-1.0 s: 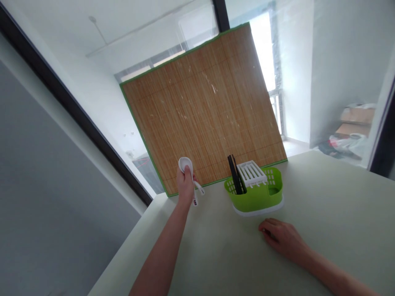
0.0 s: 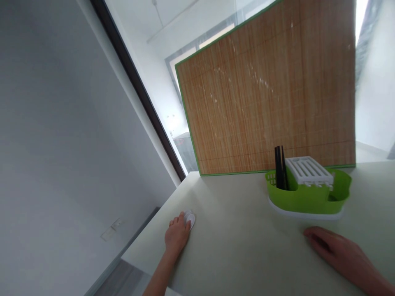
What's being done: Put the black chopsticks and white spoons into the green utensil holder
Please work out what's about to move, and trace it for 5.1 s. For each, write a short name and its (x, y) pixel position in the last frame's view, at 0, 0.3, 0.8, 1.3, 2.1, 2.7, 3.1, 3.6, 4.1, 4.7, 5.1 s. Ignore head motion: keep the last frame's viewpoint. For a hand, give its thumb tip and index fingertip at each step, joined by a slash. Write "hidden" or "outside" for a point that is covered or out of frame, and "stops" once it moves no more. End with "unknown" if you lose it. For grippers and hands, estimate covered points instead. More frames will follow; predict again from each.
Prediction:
bunch of white spoons: (189, 221) (188, 224) (185, 230) stops
bunch of black chopsticks: (281, 169) (281, 169) (282, 167) (282, 167) (242, 149) (167, 225) (174, 217) (169, 226) (173, 225) stops
green utensil holder: (307, 190) (307, 190) (307, 190) (307, 190) (307, 190) (307, 190) (307, 190) (307, 190) (307, 190) (305, 189) (295, 185)
left hand: (187, 221)/(182, 214) (206, 201)/(202, 192) (283, 173)/(278, 165) (280, 164)/(281, 164) (229, 134)/(233, 139) (179, 203)/(178, 206) (178, 215)/(176, 219) (179, 215)/(177, 212) (183, 200)/(182, 198) (297, 195)/(289, 189) (284, 184)/(274, 184)

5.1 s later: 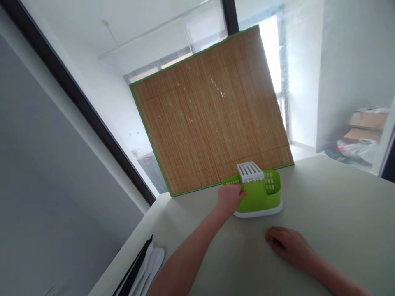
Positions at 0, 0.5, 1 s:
green utensil holder: (254, 192) (178, 192) (158, 203)
left hand: (245, 192)/(239, 194) (170, 193)/(167, 194) (144, 209)/(143, 209)

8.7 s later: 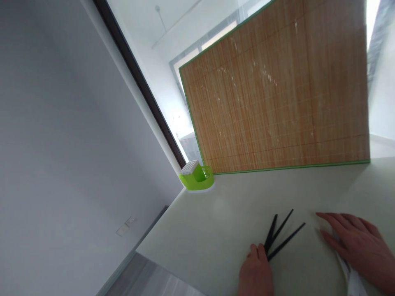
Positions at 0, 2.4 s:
bunch of black chopsticks: (272, 245) (314, 261)
left hand: (255, 265)/(260, 245) outside
right hand: (327, 231)/(319, 216) (316, 221)/(295, 214)

